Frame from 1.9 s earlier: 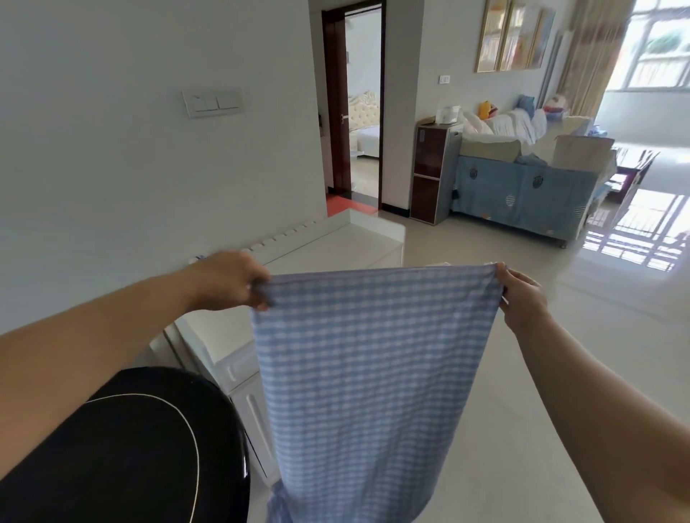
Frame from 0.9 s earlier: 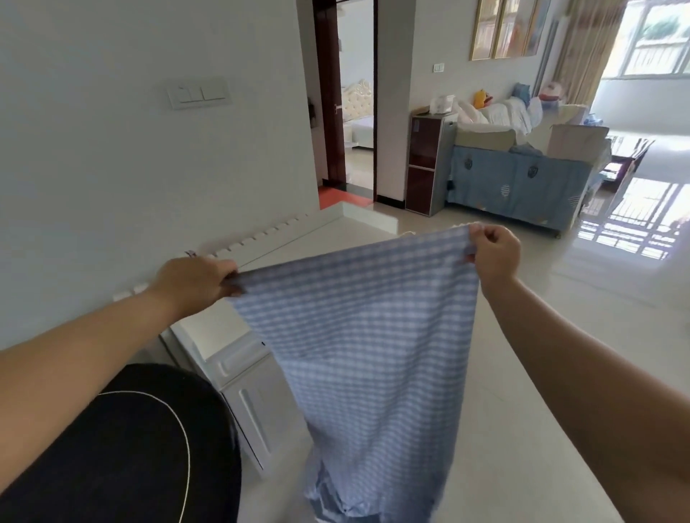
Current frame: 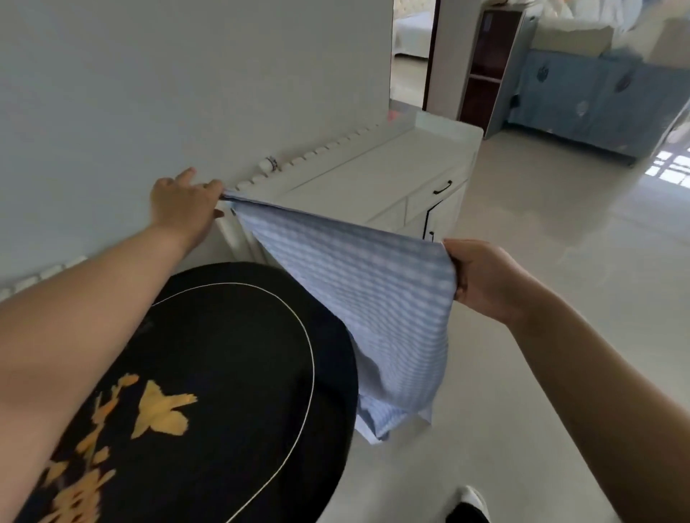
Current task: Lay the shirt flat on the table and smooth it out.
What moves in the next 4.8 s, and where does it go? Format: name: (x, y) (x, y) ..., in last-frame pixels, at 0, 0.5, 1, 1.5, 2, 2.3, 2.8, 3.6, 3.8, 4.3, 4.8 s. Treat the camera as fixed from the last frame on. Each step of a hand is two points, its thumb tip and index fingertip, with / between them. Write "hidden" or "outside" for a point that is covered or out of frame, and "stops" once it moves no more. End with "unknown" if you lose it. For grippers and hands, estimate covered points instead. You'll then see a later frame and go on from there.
blue and white checked cloth: (377, 302) (350, 339) (300, 336) (160, 429) (154, 452) (186, 457) (158, 464) outside outside outside outside
left hand: (216, 212)/(211, 192) (156, 243)/(160, 247) (84, 258)/(77, 260) outside outside outside outside outside outside outside outside/(33, 511)
right hand: (431, 255)/(426, 262) (315, 316)/(328, 319) (211, 361)/(212, 382) outside outside outside outside outside outside outside outside

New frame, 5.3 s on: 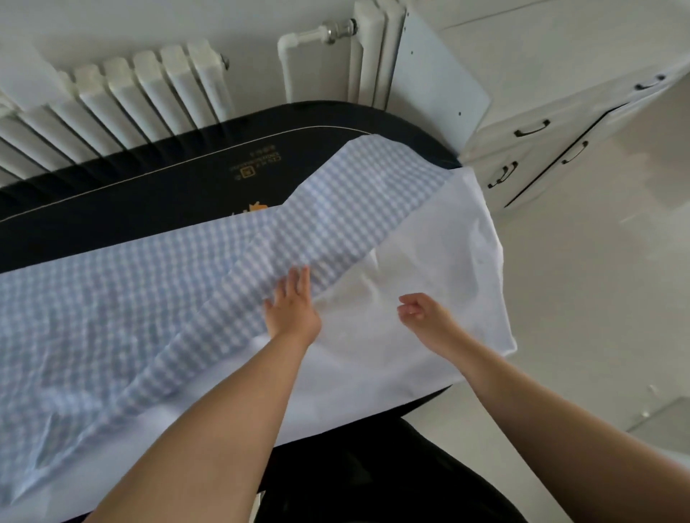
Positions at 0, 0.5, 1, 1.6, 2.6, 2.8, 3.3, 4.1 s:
blue and white checked cloth: (221, 329) (230, 337) (221, 337) (216, 335) (206, 346) (213, 344) (221, 341) (250, 324)
left hand: (307, 304)/(301, 264) (309, 306)/(308, 307) (341, 375)/(330, 342) (278, 430)/(286, 394) (364, 433)/(366, 366) (374, 404)/(367, 360) (321, 326)/(325, 316) (372, 367)/(320, 340)
right hand: (405, 310)/(401, 301) (376, 272)/(364, 292) (373, 300)/(370, 300) (363, 343)/(367, 347) (440, 350)/(440, 378) (427, 338)/(427, 353) (456, 319)/(466, 313) (517, 331)/(510, 340)

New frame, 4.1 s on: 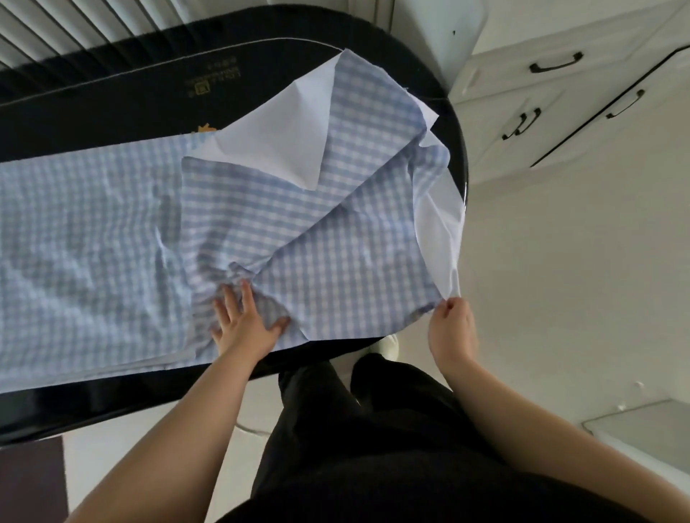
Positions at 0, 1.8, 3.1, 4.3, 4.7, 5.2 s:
blue and white checked cloth: (183, 253) (171, 269) (173, 266) (195, 258) (203, 255) (204, 254)
left hand: (289, 313)/(241, 279) (300, 335)/(245, 284) (306, 331)/(262, 285) (354, 348)/(335, 302) (359, 320)/(328, 283) (358, 319)/(329, 279)
right hand: (446, 303)/(440, 311) (467, 300)/(475, 297) (468, 312)/(485, 297) (513, 267)/(492, 284) (483, 298)/(482, 305) (487, 274)/(499, 268)

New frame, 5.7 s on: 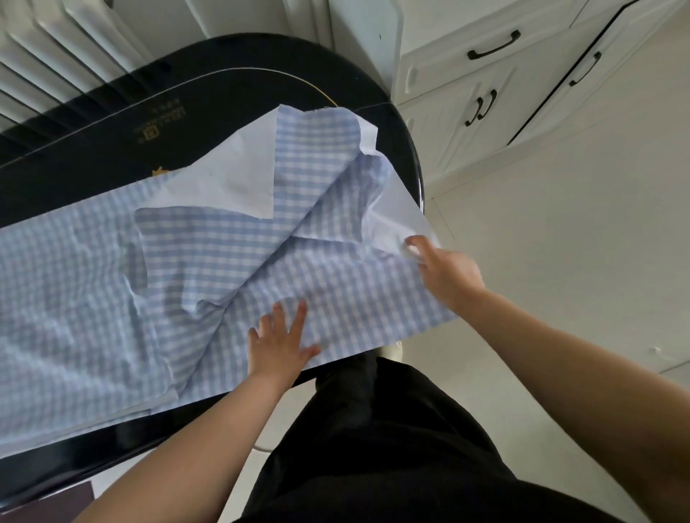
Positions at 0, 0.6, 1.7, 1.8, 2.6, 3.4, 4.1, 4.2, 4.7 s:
blue and white checked cloth: (151, 297) (147, 287) (159, 276) (163, 275) (165, 262) (161, 256) (165, 246) (165, 248) (164, 264)
left hand: (319, 343)/(299, 300) (318, 266)/(313, 238) (345, 249)/(323, 215) (343, 248)/(322, 209) (343, 245)/(329, 190) stops
right hand: (424, 258)/(414, 245) (355, 204)/(391, 199) (360, 134)/(375, 139) (372, 124)/(386, 136) (337, 121)/(341, 141) (352, 92)/(350, 90) (322, 106)/(324, 107) (329, 114)/(334, 108) (369, 129)/(379, 115)

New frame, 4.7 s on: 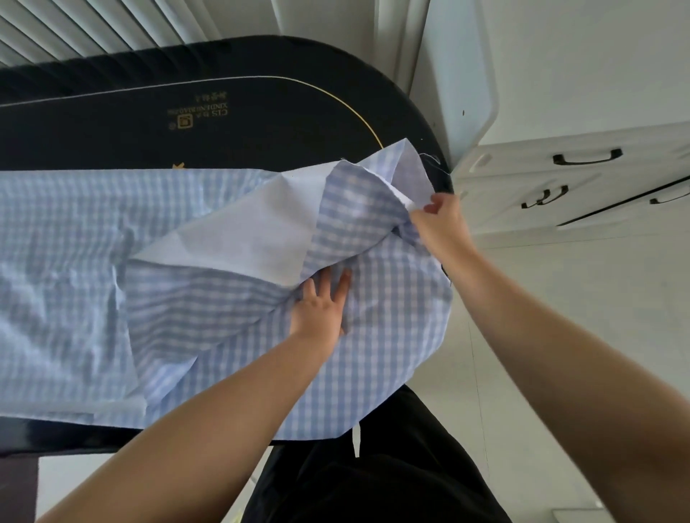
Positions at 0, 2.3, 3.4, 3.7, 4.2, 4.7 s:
blue and white checked cloth: (142, 300) (125, 307) (101, 320) (95, 331) (107, 316) (97, 316)
left hand: (343, 320)/(348, 264) (404, 402)/(399, 357) (268, 386)/(271, 364) (207, 402)/(246, 366) (227, 434)/(249, 400) (192, 305)/(161, 276)
right hand: (414, 216)/(431, 198) (441, 164)/(415, 182) (345, 346)/(317, 346) (391, 419)/(412, 411) (355, 418)/(352, 424) (321, 372)/(321, 371)

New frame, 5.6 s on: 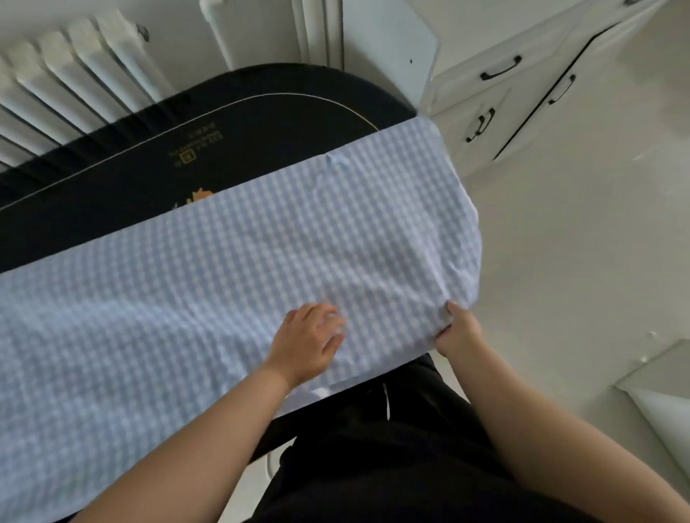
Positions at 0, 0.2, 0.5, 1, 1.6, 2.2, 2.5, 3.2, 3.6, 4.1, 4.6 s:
blue and white checked cloth: (199, 318) (204, 320) (200, 320) (216, 296) (229, 284) (230, 283) (231, 290) (252, 286) (221, 302) (201, 315) (209, 315)
left hand: (342, 334)/(340, 326) (335, 302)/(324, 270) (326, 254)/(310, 224) (317, 197)/(304, 170) (314, 198)/(302, 169) (353, 210)/(334, 186) (390, 257)/(374, 237) (383, 288)/(368, 251) (357, 348)/(337, 300) (281, 385)/(293, 350) (274, 400)/(232, 380)
right hand: (440, 300)/(443, 304) (457, 302)/(464, 303) (491, 275)/(504, 275) (417, 114)/(422, 120) (426, 105)/(429, 118) (429, 163)/(450, 153) (454, 185)/(460, 210) (508, 168)/(519, 152) (414, 285)/(427, 250) (354, 357)/(346, 331) (346, 369)/(339, 342)

